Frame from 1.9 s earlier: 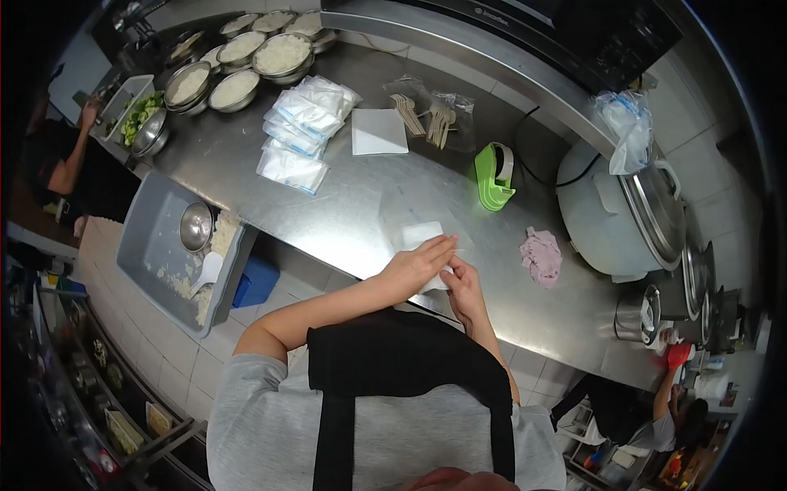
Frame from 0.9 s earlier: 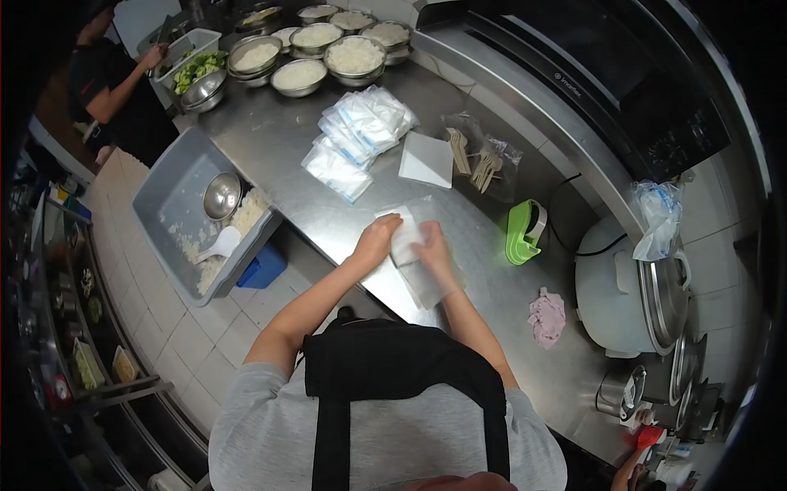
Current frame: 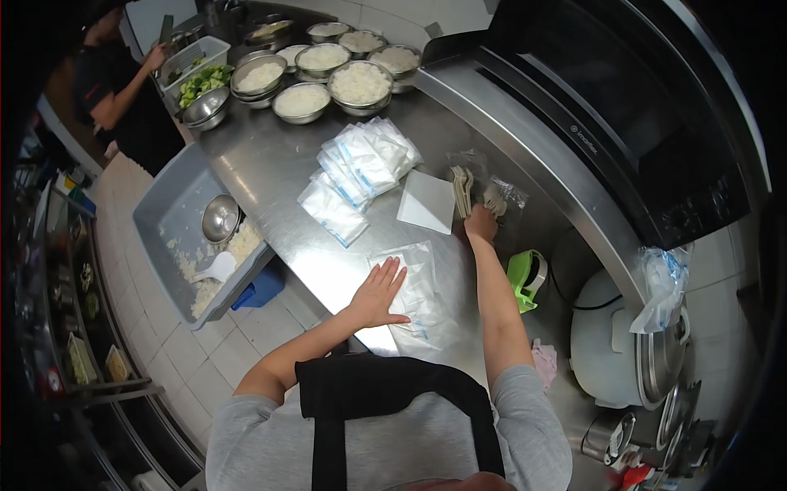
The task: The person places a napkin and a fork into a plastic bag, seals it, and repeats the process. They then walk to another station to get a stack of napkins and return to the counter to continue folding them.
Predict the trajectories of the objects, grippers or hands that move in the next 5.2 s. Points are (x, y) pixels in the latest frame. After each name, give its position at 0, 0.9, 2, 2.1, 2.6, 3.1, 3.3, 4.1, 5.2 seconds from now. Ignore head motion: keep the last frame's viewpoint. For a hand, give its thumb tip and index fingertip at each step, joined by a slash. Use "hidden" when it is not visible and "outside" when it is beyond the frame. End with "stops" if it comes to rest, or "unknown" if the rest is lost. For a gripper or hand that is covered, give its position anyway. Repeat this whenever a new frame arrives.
clear plastic bag: hidden (419, 307) (419, 307) (419, 307) (419, 307) (424, 311) (424, 312) (423, 328) (408, 281)
white paper napkin: hidden (399, 290) (399, 290) (399, 290) (399, 290) (399, 290) (399, 290) (405, 310) hidden
cream plastic fork: hidden (369, 290) (397, 307) (401, 307) (466, 333) (453, 380) (445, 372) (450, 340) hidden
cream plastic spoon: hidden hidden (408, 295) (402, 304) (466, 324) (452, 376) (445, 372) (450, 340) hidden
right hand: (470, 210)/(473, 210) (486, 224)/(488, 231) (413, 318)/(411, 320) (405, 324)/(399, 324) (463, 357)/(456, 348) (463, 400)/(453, 397) (456, 392)/(447, 391) (457, 356)/(449, 355) (492, 286)/(497, 264)

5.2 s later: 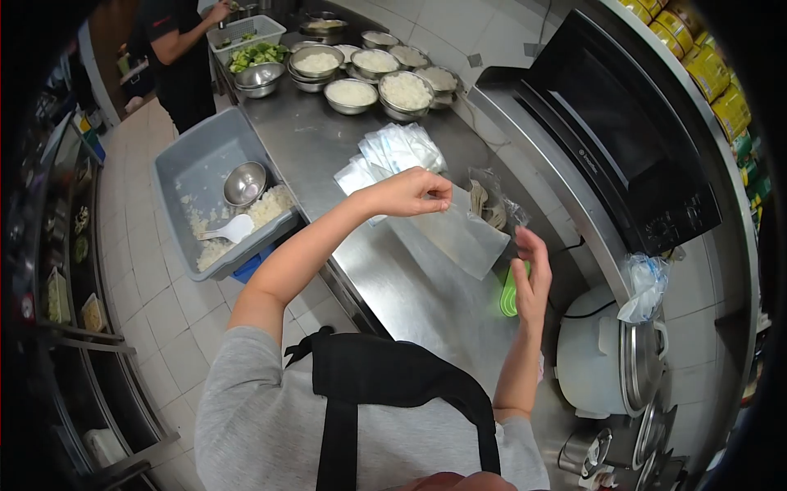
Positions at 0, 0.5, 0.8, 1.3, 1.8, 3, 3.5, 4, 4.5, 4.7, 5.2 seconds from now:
clear plastic bag: (453, 233) (429, 237) (422, 220) (400, 272) (393, 270) (408, 267) (396, 300) (407, 279) (427, 268) (410, 268) (406, 270)
white paper napkin: hidden (403, 251) (395, 230) (380, 261) (374, 266) (387, 264) (369, 304) (387, 296) (403, 273) (409, 264) (406, 266)
cream plastic fork: hidden (408, 265) (415, 247) (405, 248) (400, 257) hidden (380, 314) (398, 305) hidden hidden hidden
cream plastic spoon: hidden (408, 265) (415, 247) (405, 250) (400, 260) hidden (380, 314) (398, 305) hidden hidden hidden
left hand: (447, 205)/(438, 202) (360, 220)/(360, 217) (367, 202)/(376, 200) (352, 288)/(360, 278) (346, 280)/(347, 278) (383, 273)/(396, 254) (376, 295)/(374, 294) (387, 289)/(394, 292) (421, 258)/(431, 253) (387, 299)/(398, 294) (398, 269)/(390, 277)
right hand: (517, 247)/(520, 233) (486, 203)/(490, 207) (497, 187)/(491, 193) (425, 295)/(427, 280) (432, 281)/(433, 282) (465, 253)/(465, 258) (457, 274)/(460, 273) (426, 262)/(425, 263) (446, 267)/(445, 260) (414, 304)/(412, 297) (415, 284)/(412, 290)

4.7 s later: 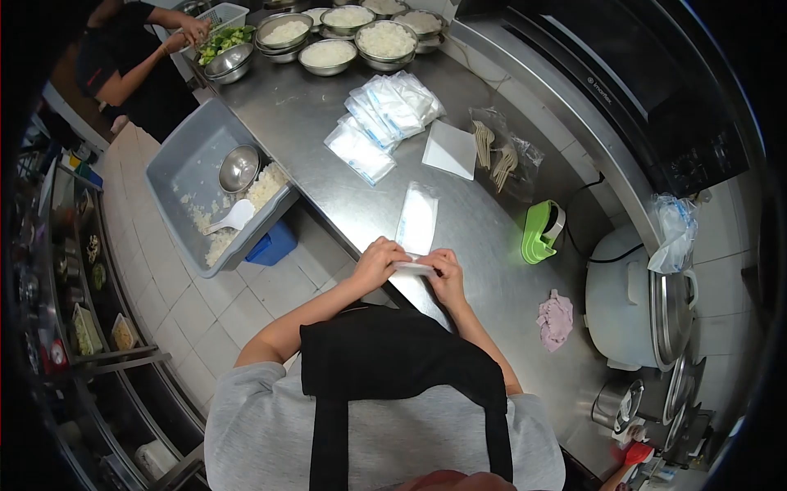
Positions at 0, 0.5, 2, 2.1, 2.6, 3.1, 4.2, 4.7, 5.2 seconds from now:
clear plastic bag: (417, 226) (413, 229) (412, 247) (413, 248) (418, 245) (423, 242) (363, 128) stops
white paper napkin: (417, 221) (414, 223) (414, 248) (415, 249) (420, 247) (424, 245) (363, 128) stops
left hand: (397, 262)/(408, 256) (404, 230)/(398, 238) (406, 239)/(422, 244) (408, 240)/(423, 246) unknown
right hand: (427, 264)/(423, 257) (425, 242)/(424, 249) (553, 238)/(550, 240) (551, 239)/(548, 240) (550, 253)/(549, 253) (518, 247)/(519, 240) (458, 259)/(473, 238) (558, 316)/(564, 313) (662, 260)/(674, 262)

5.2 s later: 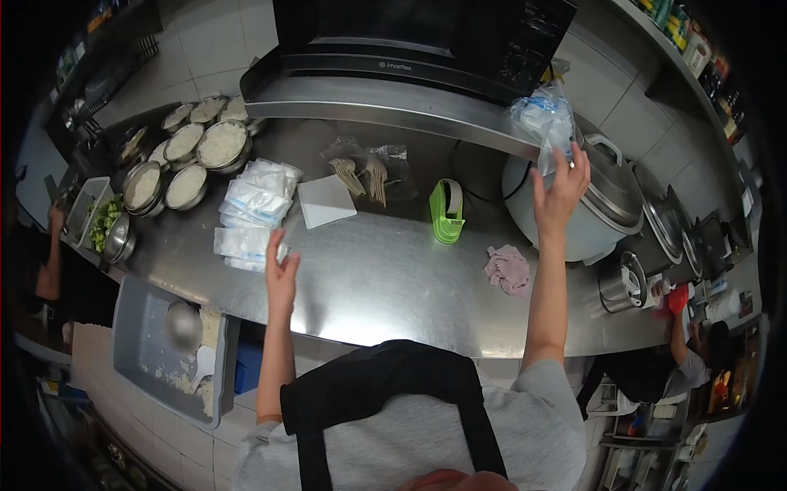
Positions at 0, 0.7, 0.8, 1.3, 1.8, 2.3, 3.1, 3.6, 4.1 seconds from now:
clear plastic bag: hidden (368, 321) (361, 321) (358, 299) (384, 305) (329, 238) (348, 260) stops
left hand: (295, 253)/(280, 229) (359, 308)/(354, 308) (344, 293)/(345, 301) (334, 273)/(322, 261) (348, 282)/(352, 273) (294, 255)/(303, 246) (350, 287)/(345, 278) (346, 291)/(345, 284) (340, 284)/(342, 277)
right hand: (545, 161)/(556, 154) (377, 287)/(373, 288) (379, 276)/(371, 277) (365, 293)/(371, 291) (378, 267)/(393, 264) (379, 233)/(366, 211) (359, 265)/(356, 249) (357, 272)/(350, 253) (357, 277)/(344, 250)

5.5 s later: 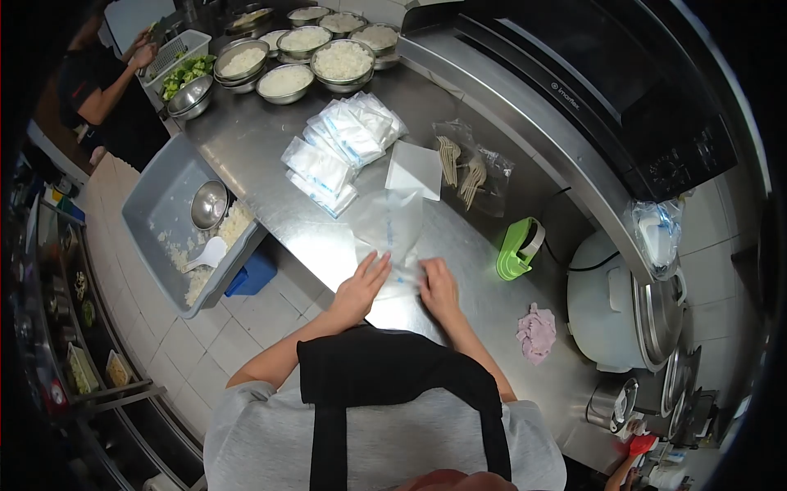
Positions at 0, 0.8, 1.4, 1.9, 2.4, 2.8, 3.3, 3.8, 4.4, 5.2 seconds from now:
clear plastic bag: (390, 239) (396, 247) (396, 247) (396, 247) (396, 247) (395, 252) (419, 274) (423, 262) (423, 256) (400, 270)
white paper napkin: (414, 169) (401, 170) (404, 292) (424, 322) (426, 329) (469, 322) (419, 288) (413, 263) (405, 258) (388, 264)
left hand: (368, 283)/(389, 265) (365, 257)/(370, 236) (389, 274)/(414, 273) (401, 289)/(432, 304) (412, 307)/(417, 301) (391, 311)/(408, 304) (421, 314)/(449, 305) (404, 314)/(439, 300) (417, 313)/(448, 298) (400, 319)/(429, 300)
right hand: (424, 275)/(426, 258) (411, 189)/(409, 184) (429, 291)/(433, 289) (448, 315)/(451, 312) (439, 338)/(439, 318) (473, 336)/(489, 313) (430, 315)/(428, 297) (437, 260)/(427, 252) (432, 264)/(421, 253) (408, 273)/(413, 255)

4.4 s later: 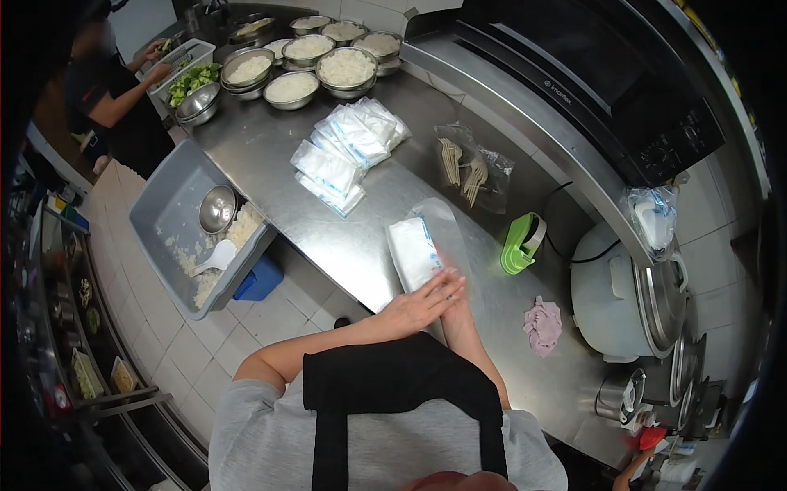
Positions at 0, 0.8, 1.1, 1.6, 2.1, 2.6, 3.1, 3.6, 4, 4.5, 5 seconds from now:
clear plastic bag: (430, 249) (408, 264) (405, 258) (396, 244) (405, 245) stops
white paper napkin: (413, 252) (396, 260) (382, 248) (375, 227) stops
cream plastic fork: hidden hidden hidden hidden hidden (459, 184) (374, 247) (371, 258) (423, 277) (445, 286) (429, 267)
cream plastic spoon: hidden hidden hidden hidden hidden hidden hidden (476, 213) (426, 274) (444, 281) (427, 264)
left hand: (427, 303)/(457, 287) (411, 310)/(438, 290) (415, 320)/(445, 300) (376, 242)/(380, 222) (393, 258)/(394, 229) (374, 250)/(381, 233) (380, 224)/(387, 212) (369, 219)/(379, 215) (432, 237)/(445, 238) (450, 267)/(453, 244) (376, 224)/(388, 213)
right hand: (439, 257)/(429, 247) (416, 269)/(420, 251) (398, 255)/(395, 243) (393, 240)/(397, 231) (471, 185)/(471, 189) (452, 196)/(452, 201) (454, 209)/(456, 210) (471, 226)/(469, 230) (418, 299)/(416, 305) (451, 324)/(440, 319) (440, 292)/(431, 294)

